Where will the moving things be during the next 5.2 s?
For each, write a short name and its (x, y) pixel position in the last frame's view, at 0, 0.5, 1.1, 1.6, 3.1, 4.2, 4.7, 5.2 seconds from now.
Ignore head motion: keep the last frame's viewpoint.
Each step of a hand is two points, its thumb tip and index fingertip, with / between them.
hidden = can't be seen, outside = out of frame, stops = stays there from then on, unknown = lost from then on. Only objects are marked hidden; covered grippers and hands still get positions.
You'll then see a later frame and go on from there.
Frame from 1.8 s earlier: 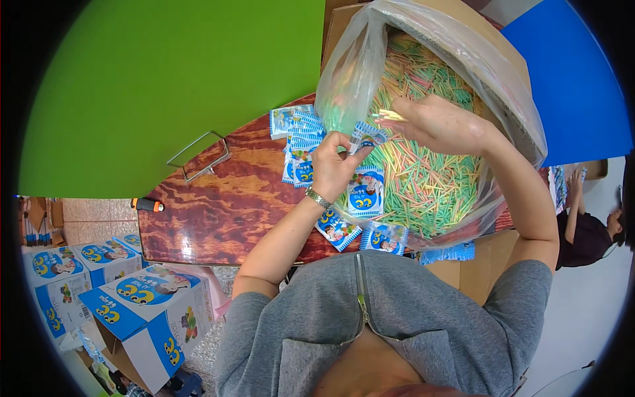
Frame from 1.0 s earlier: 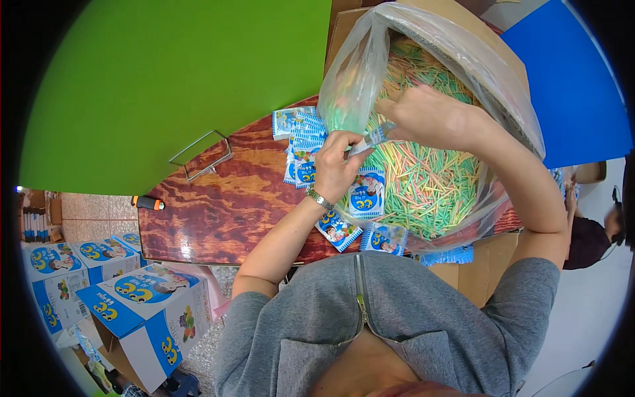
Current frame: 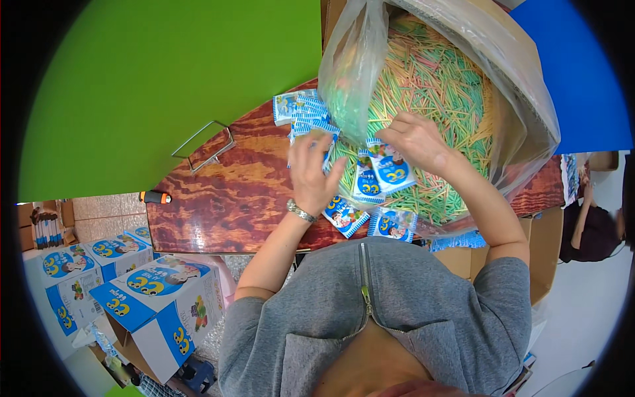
blue and white candy packet: (391, 167) (387, 138) (384, 130) (388, 132) (365, 115) (347, 149) (328, 148) (339, 147)
left hand: (342, 158)/(326, 136) (383, 147)/(378, 150) (378, 143)/(370, 147) (384, 145)/(376, 148) (368, 123)/(359, 122) (347, 153)/(344, 136) (331, 155)/(322, 140) (342, 153)/(336, 141)
right hand: (392, 146)/(384, 135) (390, 138)/(390, 125) (425, 66)/(430, 60) (432, 61)/(433, 56) (405, 107)/(414, 97) (354, 144)/(341, 107) (386, 162)/(391, 147) (386, 97)/(391, 87)

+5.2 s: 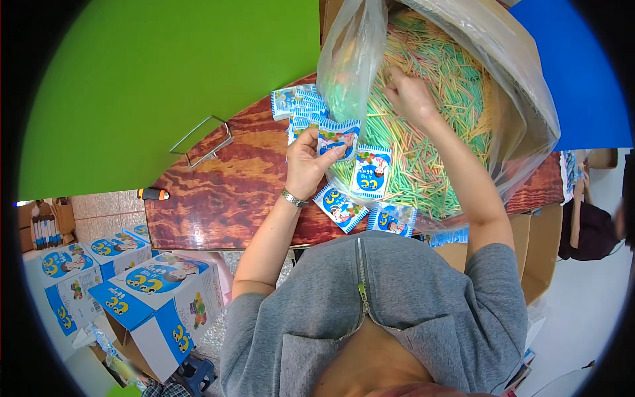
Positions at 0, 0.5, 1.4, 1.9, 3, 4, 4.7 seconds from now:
blue and white candy packet: (338, 141) (339, 136) (339, 149) (321, 154) (310, 153) (310, 153) hidden
blue and white candy packet: (371, 172) (371, 172) (371, 172) (371, 172) (382, 130) (376, 119) (380, 84)
bunch of pastel candy sticks: hidden hidden hidden hidden hidden (404, 41) (421, 96)
left hand: (341, 147)/(335, 135) (342, 146)/(333, 134) (343, 153)/(332, 138) (316, 150)/(312, 143) (377, 148)/(369, 146) (378, 129)/(371, 126) (384, 98)/(380, 93)
right hand: (385, 92)/(390, 81) (389, 113)/(377, 101) (359, 128)/(356, 117) (370, 145)/(369, 124) (397, 119)/(391, 107) (409, 53)/(413, 48) (413, 106)/(412, 111)

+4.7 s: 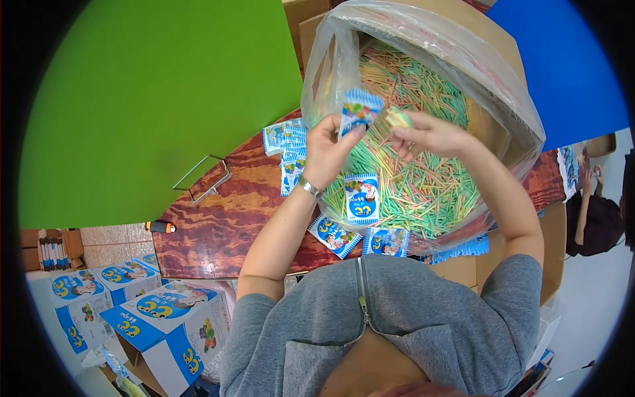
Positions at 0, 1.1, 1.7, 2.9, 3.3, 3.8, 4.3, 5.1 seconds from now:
blue and white candy packet: (358, 114) (352, 142) (313, 171) (295, 191) (295, 191) (295, 191) (295, 191) hidden
blue and white candy packet: (362, 198) (362, 198) (362, 198) (359, 149) (353, 145) (361, 134) (362, 129) (346, 131)
bunch of pastel candy sticks: hidden hidden hidden hidden hidden (381, 63) (385, 106) (349, 114)
left hand: (362, 128)/(359, 124) (346, 153)/(342, 140) (307, 177)/(308, 178) (357, 166)/(347, 170) (354, 161)/(346, 164) (362, 151)/(352, 154) (357, 145)/(346, 142) (342, 146)/(342, 132)
right hand: (392, 133)/(392, 137) (376, 148)/(374, 120) (347, 169)/(330, 144) (373, 127)/(369, 118) (380, 84)/(381, 71) (388, 73)/(387, 67) (395, 118)/(397, 117) (358, 141)/(330, 95)

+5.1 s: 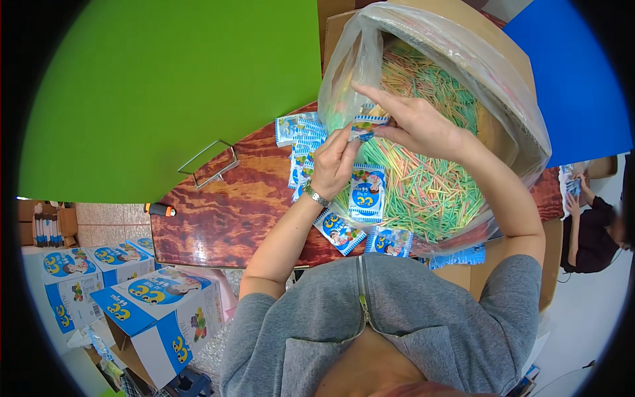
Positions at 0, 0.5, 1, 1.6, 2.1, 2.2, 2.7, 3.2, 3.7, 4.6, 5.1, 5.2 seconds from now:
blue and white candy packet: (365, 127) (339, 160) (314, 185) (306, 185) (306, 185) (306, 185) (306, 185) hidden hidden hidden hidden hidden
blue and white candy packet: (366, 192) (366, 192) (366, 192) (378, 156) (376, 145) (372, 144) (374, 140) (378, 108) (401, 101) (364, 123) (364, 125) (358, 124)
bunch of pastel candy sticks: hidden hidden hidden hidden hidden hidden (385, 77) (408, 92) (402, 97) (387, 110) (373, 110) (363, 108)
left hand: (357, 142)/(359, 128) (328, 162)/(335, 156) (307, 188)/(306, 181) (373, 166)/(364, 174) (376, 159)/(362, 161) (372, 158)/(360, 161) (373, 156)/(362, 157) (387, 129)/(377, 132) (402, 109)/(404, 107) (364, 134)/(352, 132) (356, 139)/(355, 128) (352, 139)/(352, 128)
right hand: (376, 138)/(355, 90) (361, 162)/(343, 127) (376, 175)/(377, 160) (384, 150)/(387, 142) (394, 82)/(396, 72) (393, 85)/(395, 74) (393, 84)/(392, 69) (412, 100)/(409, 101) (405, 129)/(395, 129) (403, 115)/(407, 104) (378, 129)/(351, 84) (372, 132)/(342, 86)

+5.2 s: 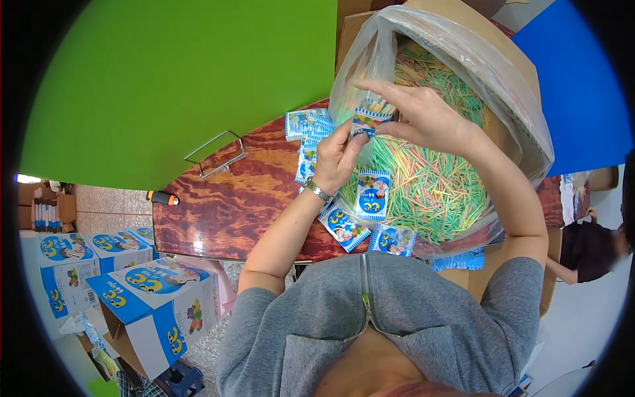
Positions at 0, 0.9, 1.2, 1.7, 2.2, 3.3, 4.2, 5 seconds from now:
blue and white candy packet: (369, 121) (323, 189) (324, 180) (329, 168) stops
blue and white candy packet: (373, 195) (373, 195) (373, 195) (373, 195) (377, 186) (386, 133) (391, 115) (414, 137)
bunch of pastel candy sticks: hidden hidden hidden hidden hidden hidden (426, 88) (415, 100)
left hand: (361, 136)/(363, 126) (319, 196)/(311, 185) (324, 192)/(312, 177) (327, 173)/(311, 161) (369, 177)/(364, 165) (386, 150)/(372, 152) (398, 132)/(389, 131) (418, 149)/(419, 145)
right hand: (383, 130)/(358, 83) (376, 161)/(362, 141) (388, 156)/(376, 137) (379, 184)/(384, 171) (400, 169)/(398, 164) (407, 80)/(412, 68) (420, 90)/(421, 97) (409, 103)/(399, 109)

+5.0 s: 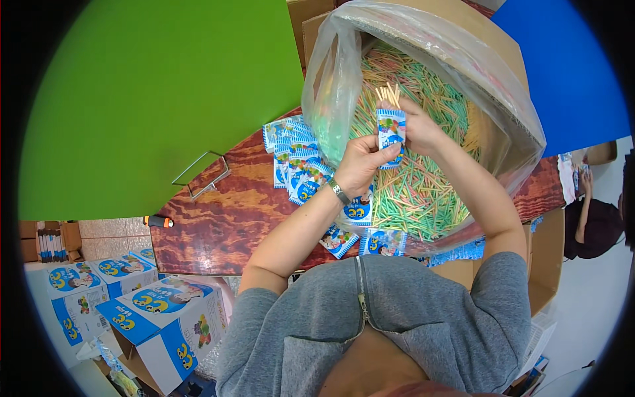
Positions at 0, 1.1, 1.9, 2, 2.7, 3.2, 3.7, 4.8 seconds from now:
blue and white candy packet: (391, 137) (352, 130) (345, 139) (348, 135) (341, 147) (309, 182) (312, 179) (301, 178)
blue and white candy packet: (358, 206) (358, 206) (358, 206) (358, 206) (358, 206) (358, 206) (359, 195) (380, 156)
bunch of pastel candy sticks: (390, 97) (401, 115) (366, 123) (361, 126) hidden hidden hidden hidden
left hand: (397, 148)/(399, 144) (357, 141)/(352, 146) (349, 143)/(340, 136) (350, 146)/(341, 137) (345, 157)/(346, 153) (314, 193)/(293, 160) (321, 182)/(303, 157) (362, 171)/(347, 157)
right hand: (384, 101)/(374, 108) (396, 115)/(384, 119) (381, 134)/(384, 114) (372, 133)/(373, 111) (361, 133)/(344, 115) (331, 176)/(332, 161) (370, 176)/(365, 165) (399, 149)/(378, 131)

